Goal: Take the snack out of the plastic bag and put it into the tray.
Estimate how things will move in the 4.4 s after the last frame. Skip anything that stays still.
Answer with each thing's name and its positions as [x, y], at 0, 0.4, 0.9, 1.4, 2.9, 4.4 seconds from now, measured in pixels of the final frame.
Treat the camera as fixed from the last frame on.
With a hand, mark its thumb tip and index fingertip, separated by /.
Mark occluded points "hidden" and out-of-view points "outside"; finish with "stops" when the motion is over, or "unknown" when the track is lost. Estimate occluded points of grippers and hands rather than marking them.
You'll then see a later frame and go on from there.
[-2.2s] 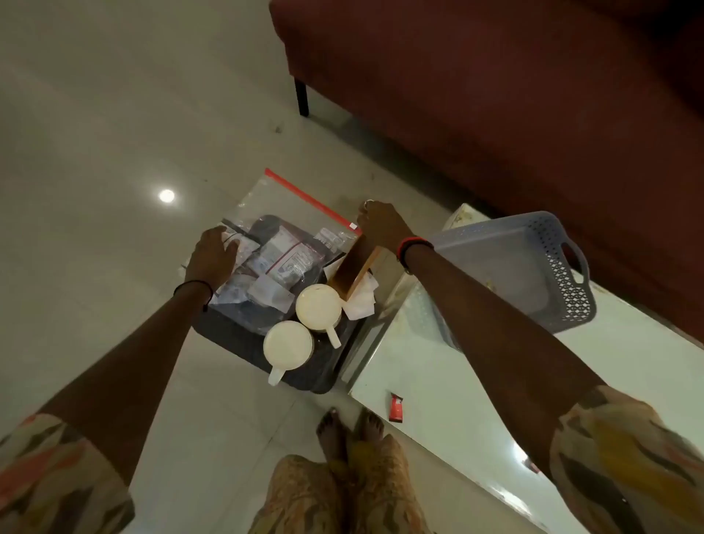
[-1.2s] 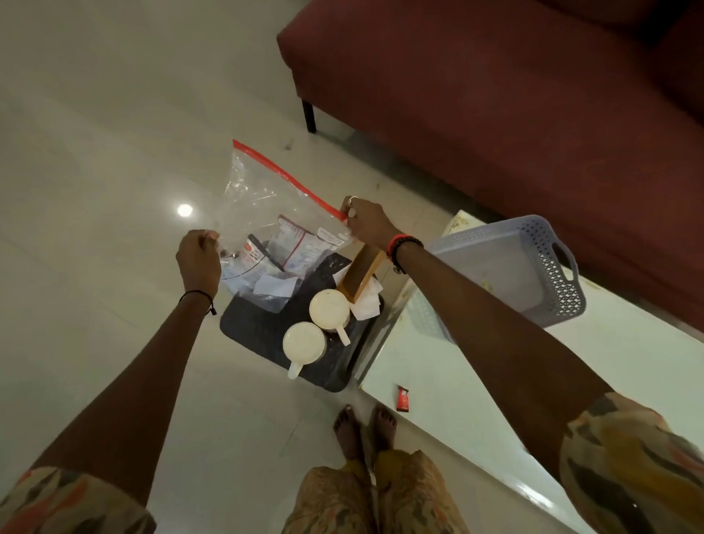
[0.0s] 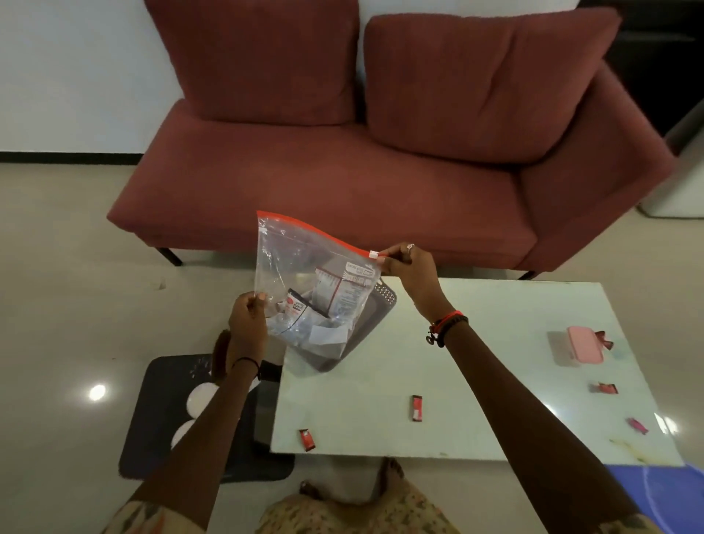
clear zip bag with red seal: [315, 284] [395, 292] [459, 317] [447, 330] [467, 308] [377, 334]
silver snack packet with red stripe: [339, 293] [431, 307] hidden hidden hidden hidden
salted peanuts packet: [295, 317] [399, 315] hidden hidden hidden hidden
left hand: [261, 296]/[262, 298] [337, 306]/[332, 303] [471, 289]/[468, 276] [467, 297]/[459, 292] [406, 331]/[401, 320] [363, 291]/[363, 297]
right hand: [380, 263]/[380, 262] [448, 267]/[448, 266] [488, 285]/[482, 284] [478, 294]/[471, 296] [514, 261]/[512, 257] [409, 333]/[401, 327]

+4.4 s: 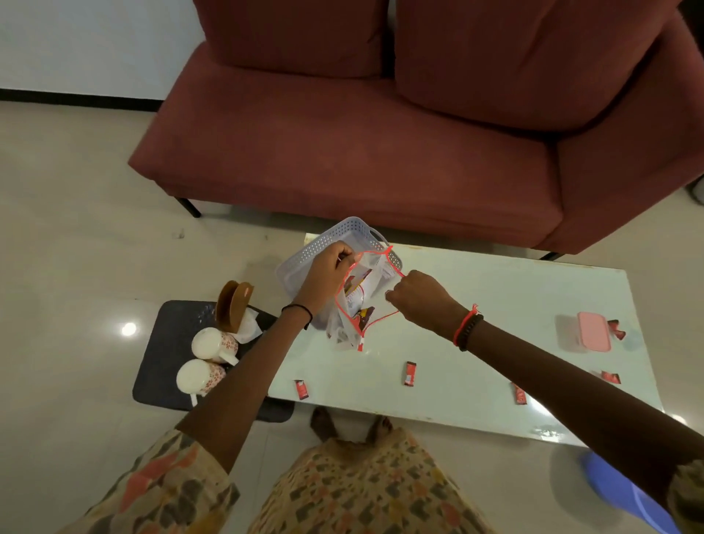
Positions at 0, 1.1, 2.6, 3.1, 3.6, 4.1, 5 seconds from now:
clear zip bag with red seal: [365, 297] [304, 266] [298, 229] [302, 237] [328, 253] [346, 261] [338, 273]
left hand: [354, 253]/[354, 259] [308, 214]/[307, 218] [289, 197]/[290, 201] [299, 207]/[299, 211] [318, 235]/[307, 236] [328, 242]/[323, 244] [324, 248]/[320, 246]
right hand: [398, 300]/[392, 294] [320, 248]/[310, 238] [391, 249]/[392, 249] [342, 200]/[352, 223] [339, 232]/[341, 239] [372, 241]/[378, 241] [337, 277]/[340, 279]

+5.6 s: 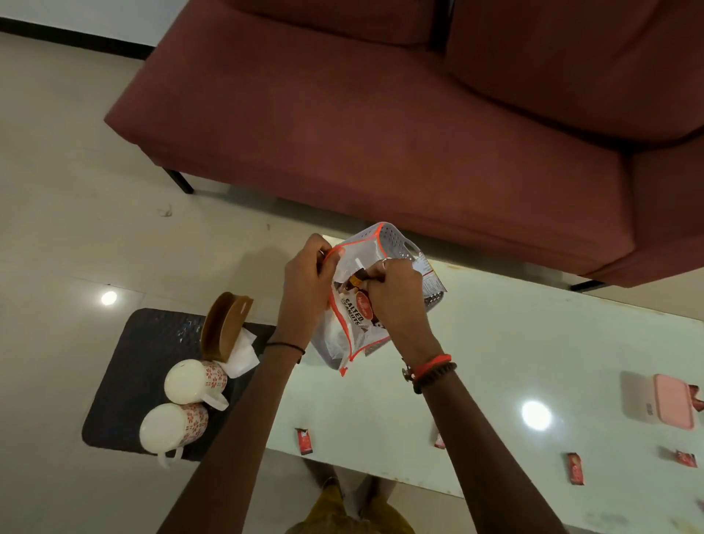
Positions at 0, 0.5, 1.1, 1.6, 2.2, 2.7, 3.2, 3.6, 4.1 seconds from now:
clear zip bag with red seal: [354, 303] [333, 267] [318, 245] [318, 248] [340, 270] [393, 308] [405, 337] [365, 344] [348, 335]
salted peanuts packet: [359, 305] [410, 203] [400, 246] [392, 246] [398, 250] stops
silver snack packet with maroon and yellow front: hidden [329, 258] [322, 241] [314, 240] [338, 263] [350, 283] [363, 306] [374, 324] [386, 248]
left hand: [339, 247]/[330, 253] [321, 215]/[310, 227] [308, 200]/[297, 212] [309, 206]/[301, 216] [336, 227]/[324, 236] [394, 264]/[385, 269] [401, 286]/[392, 286] [367, 278]/[360, 275] [343, 273]/[345, 277]
right hand: [374, 274]/[365, 273] [457, 172]/[458, 167] [411, 229]/[410, 225] [404, 228]/[403, 225] [353, 227]/[354, 234] unknown

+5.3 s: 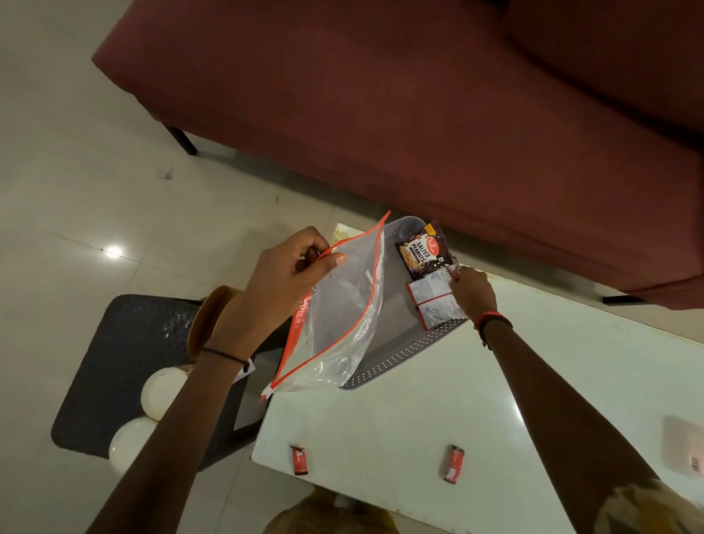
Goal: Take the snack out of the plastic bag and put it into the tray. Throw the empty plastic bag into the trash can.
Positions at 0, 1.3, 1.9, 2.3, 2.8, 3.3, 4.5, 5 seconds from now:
clear zip bag with red seal: [333, 314] [397, 354] [467, 433] [482, 517] outside outside outside outside
left hand: [340, 252]/[326, 258] [431, 325]/[418, 329] [467, 442]/[441, 430] outside outside outside outside outside
right hand: [456, 278]/[458, 281] [399, 378]/[441, 322] [545, 500]/[544, 470] outside outside outside outside outside

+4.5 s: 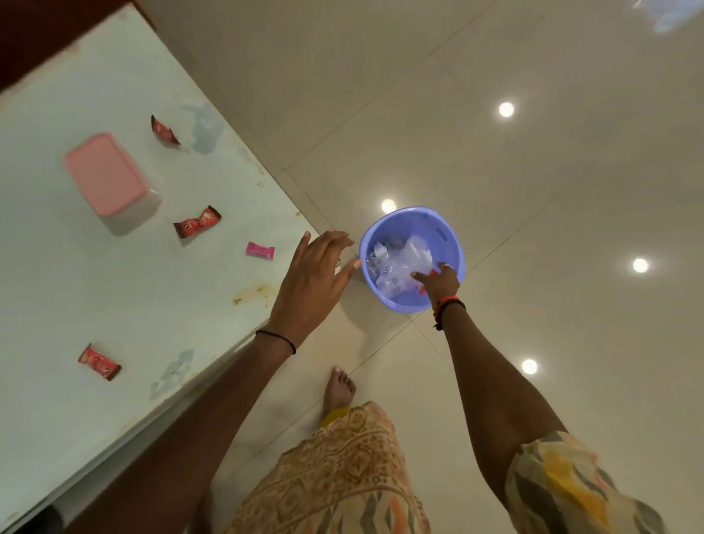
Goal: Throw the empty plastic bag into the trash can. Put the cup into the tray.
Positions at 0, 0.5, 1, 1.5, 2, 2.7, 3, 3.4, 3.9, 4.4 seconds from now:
clear zip bag with red seal: [407, 268] [401, 264] [395, 280] [395, 280] hidden hidden hidden hidden hidden hidden
left hand: [350, 263]/[347, 244] [281, 275]/[276, 254] outside unknown
right hand: [412, 277]/[429, 271] [404, 278]/[416, 265] outside outside outside outside outside outside outside outside

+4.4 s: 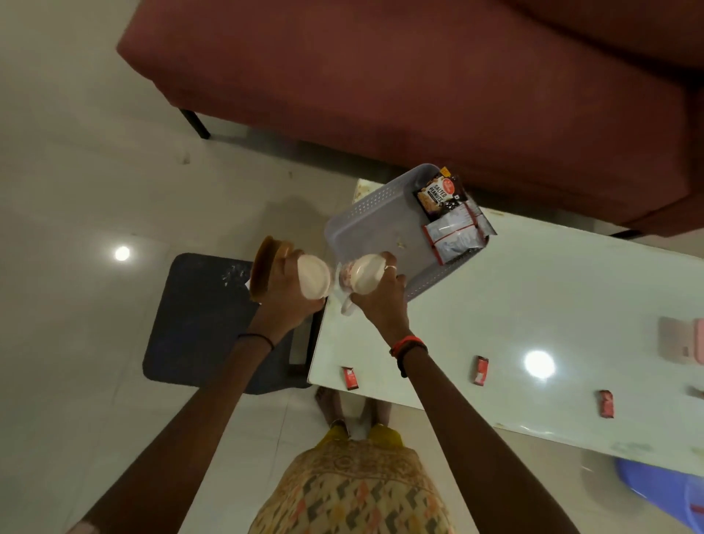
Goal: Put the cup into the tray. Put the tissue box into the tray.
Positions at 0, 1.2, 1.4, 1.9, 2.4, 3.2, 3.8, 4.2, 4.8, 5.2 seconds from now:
white floral mug: [312, 277] [401, 208] stops
white floral mug: [363, 274] [417, 249] [418, 248] [423, 237] stops
wooden tissue holder: [268, 268] [268, 268] [268, 268] [268, 268] [268, 268] [268, 269] [268, 266] [310, 242] [379, 246] [373, 260]
left hand: [325, 301]/[300, 251] [399, 228]/[406, 189] [404, 228]/[410, 187] [410, 219]/[407, 182] [372, 185]/[366, 166] [287, 283]/[250, 271] [269, 282]/[245, 270] [295, 260]/[285, 237] [362, 235]/[377, 221] [370, 242]/[373, 232]
right hand: [351, 296]/[384, 256] [404, 257]/[436, 237] [405, 255]/[435, 236] [409, 246]/[439, 226] [410, 250]/[447, 221] [296, 259]/[259, 232] [290, 259]/[266, 240] [341, 235]/[321, 220] [397, 262]/[402, 250] [396, 262]/[395, 260]

